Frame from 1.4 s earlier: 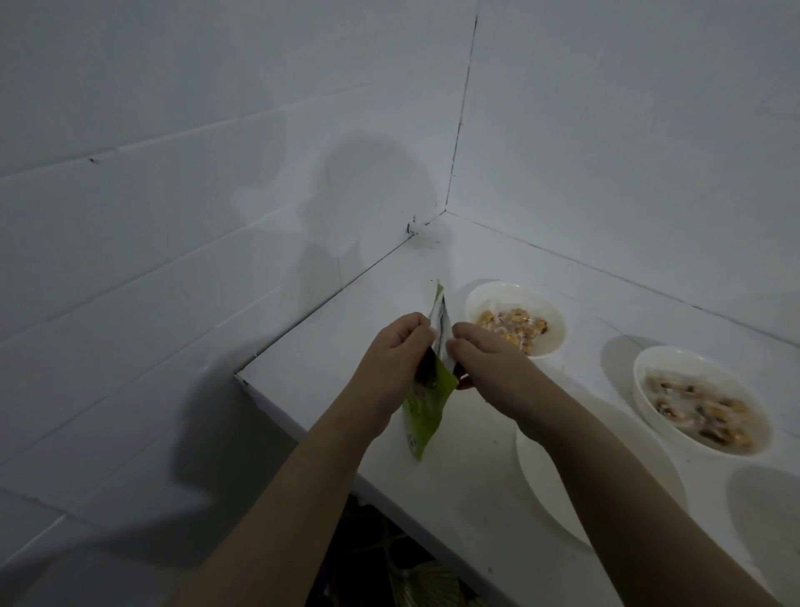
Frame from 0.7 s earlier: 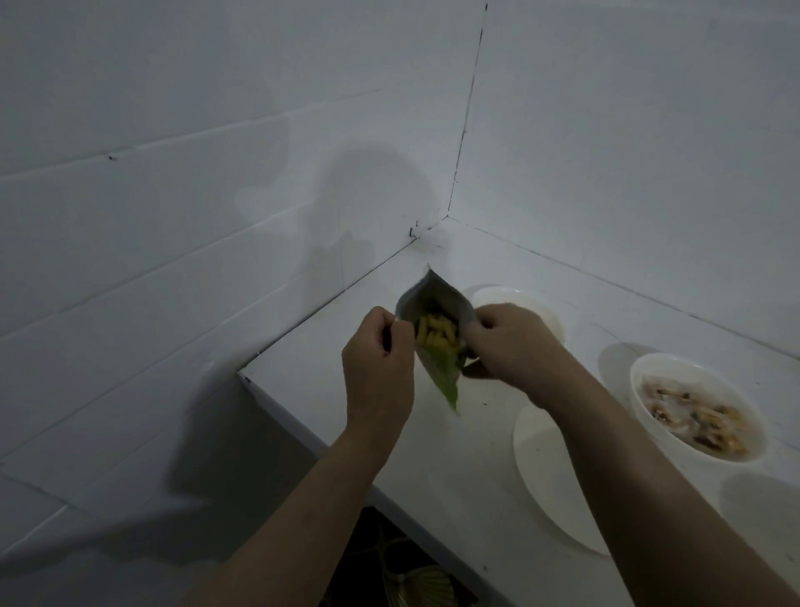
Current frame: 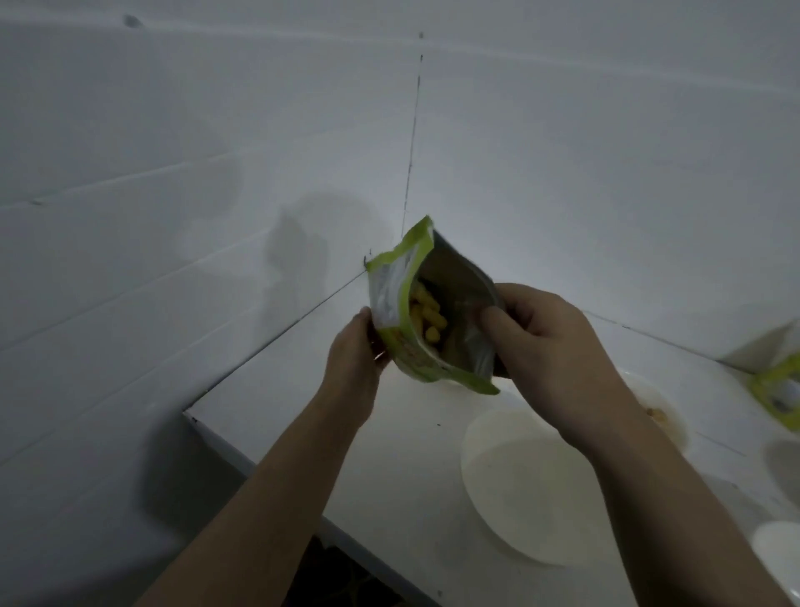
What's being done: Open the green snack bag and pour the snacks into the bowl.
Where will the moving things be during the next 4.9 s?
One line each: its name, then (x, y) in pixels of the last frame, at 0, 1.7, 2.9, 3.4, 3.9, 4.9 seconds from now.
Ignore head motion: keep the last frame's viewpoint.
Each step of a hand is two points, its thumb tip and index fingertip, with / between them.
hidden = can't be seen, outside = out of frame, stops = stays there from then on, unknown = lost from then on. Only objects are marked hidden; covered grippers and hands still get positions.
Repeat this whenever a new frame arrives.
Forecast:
green Deka snack bag: (429, 313) (497, 363) (509, 390) (495, 390) (497, 394) (514, 407)
left hand: (374, 317)/(396, 320) (443, 304)/(472, 323) (459, 297)/(452, 337) (456, 294)/(447, 327) (466, 296)/(453, 328) (497, 301)/(479, 333)
right hand: (480, 307)/(477, 329) (567, 379)/(572, 411) (594, 401)/(581, 401) (569, 413)/(556, 408) (565, 422)/(555, 418) (569, 423)/(559, 416)

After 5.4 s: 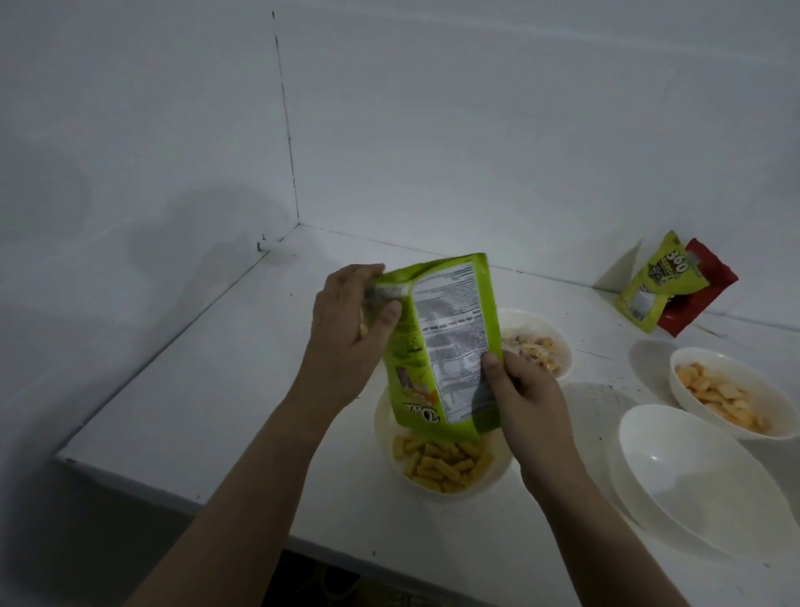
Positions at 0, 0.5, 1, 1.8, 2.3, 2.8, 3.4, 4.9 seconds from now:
green Deka snack bag: (440, 344) (453, 360) (457, 349) (482, 346) (495, 335) (468, 342) (479, 285) hidden
left hand: (395, 296)/(388, 269) (397, 302)/(401, 281) (401, 292)/(406, 275) (448, 324)/(435, 281) (439, 358)/(439, 331) (423, 286)/(423, 291) (423, 323)/(419, 306) outside
right hand: (489, 352)/(470, 376) (512, 323)/(511, 291) (532, 310)/(525, 282) (504, 314)/(504, 304) (526, 301)/(521, 295) (458, 360)/(465, 331) (464, 347)/(468, 328) unknown

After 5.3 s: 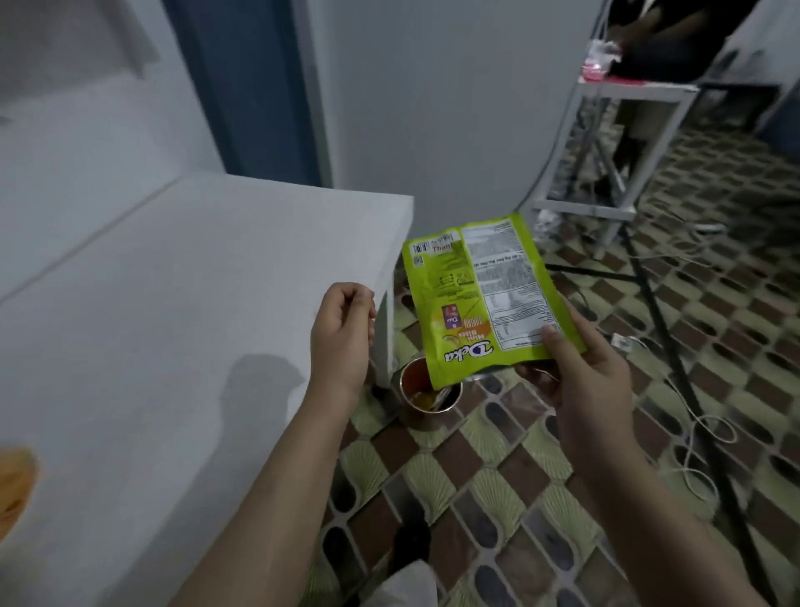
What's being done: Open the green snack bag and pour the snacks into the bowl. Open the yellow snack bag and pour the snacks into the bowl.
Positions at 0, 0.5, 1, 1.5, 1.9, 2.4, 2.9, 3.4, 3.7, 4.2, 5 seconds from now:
green Deka snack bag: (488, 298) (481, 267) (464, 346) (452, 349) (452, 349) hidden hidden hidden hidden hidden hidden
left hand: (363, 293)/(373, 302) (429, 272)/(432, 280) (431, 342)/(434, 346) (428, 353)/(430, 357) (437, 245)/(446, 252) (193, 216)/(219, 220) outside unknown
right hand: (547, 330)/(548, 299) (511, 298)/(514, 284) (483, 362)/(479, 354) (458, 362)/(458, 361) (477, 243)/(469, 254) (267, 177)/(265, 199) outside outside outside outside outside

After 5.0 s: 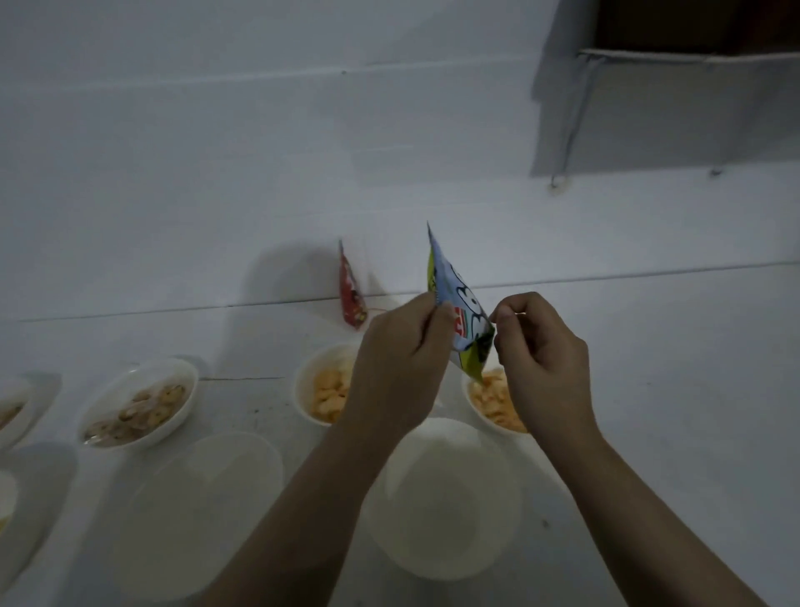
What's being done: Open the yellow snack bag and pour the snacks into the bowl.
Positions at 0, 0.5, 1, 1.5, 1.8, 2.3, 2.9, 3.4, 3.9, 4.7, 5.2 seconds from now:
yellow 360 snack bag: (458, 310) (688, 430) (716, 505) (707, 514) (703, 516) (687, 509) (695, 499) (691, 506) (703, 515) (662, 449) (556, 389)
left hand: (449, 302)/(442, 338) (753, 402)/(707, 438) (787, 477)/(794, 533) (755, 483)/(769, 522) (761, 490)/(764, 526) (754, 504)/(748, 537) (773, 535)/(742, 563) outside/(745, 563) (763, 501)/(735, 503) (621, 450)/(634, 455) (516, 378)/(548, 385)
right hand: (505, 311)/(495, 330) (772, 415)/(757, 435) (794, 470)/(790, 511) (776, 487)/outside (779, 510)/outside (766, 528)/(774, 555) (787, 567)/outside (790, 555)/outside outside outside outside

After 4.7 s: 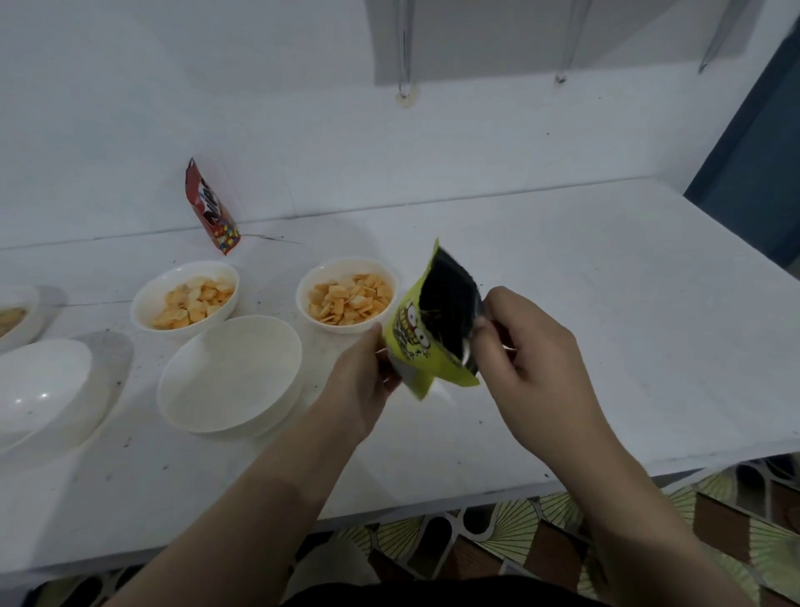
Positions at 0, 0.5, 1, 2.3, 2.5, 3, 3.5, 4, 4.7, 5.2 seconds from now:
yellow 360 snack bag: (431, 323) (310, 269) (10, 307) outside outside outside outside outside outside outside
left hand: (383, 322)/(405, 329) (258, 256)/(286, 260) outside/(49, 304) outside outside outside outside outside outside outside
right hand: (479, 323)/(499, 352) (353, 281)/(378, 306) outside/(9, 276) outside outside outside outside outside outside outside

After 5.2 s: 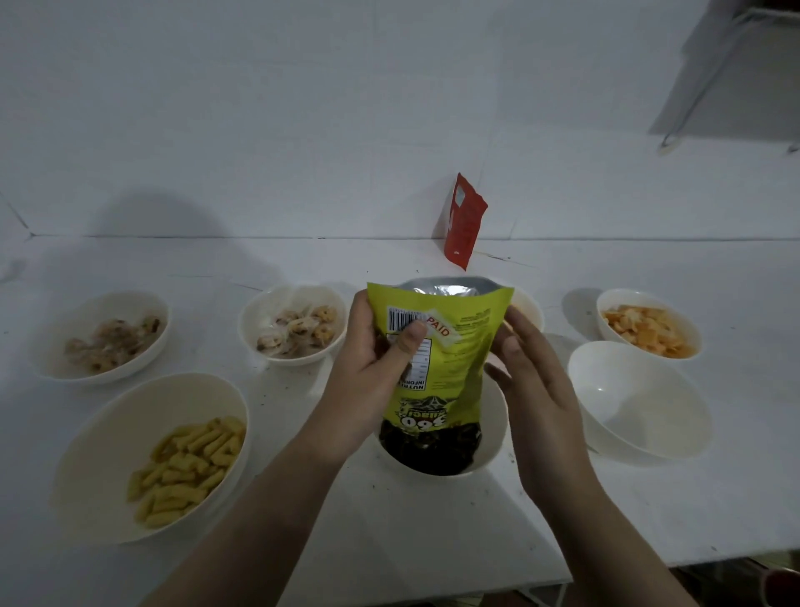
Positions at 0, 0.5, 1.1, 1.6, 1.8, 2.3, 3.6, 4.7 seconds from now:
yellow 360 snack bag: (435, 353) (445, 354) (465, 328) (451, 338) (448, 320) (413, 290) (798, 291) outside
left hand: (422, 320)/(412, 299) (429, 319)/(423, 302) (427, 354)/(435, 318) (410, 321)/(416, 299) (390, 278)/(407, 270) (344, 285)/(356, 270) (620, 315)/(634, 323) outside
right hand: (498, 340)/(489, 307) (490, 327)/(481, 313) (517, 299)/(501, 292) (497, 312)/(484, 306) (448, 356)/(441, 327) (459, 356)/(465, 339) outside outside

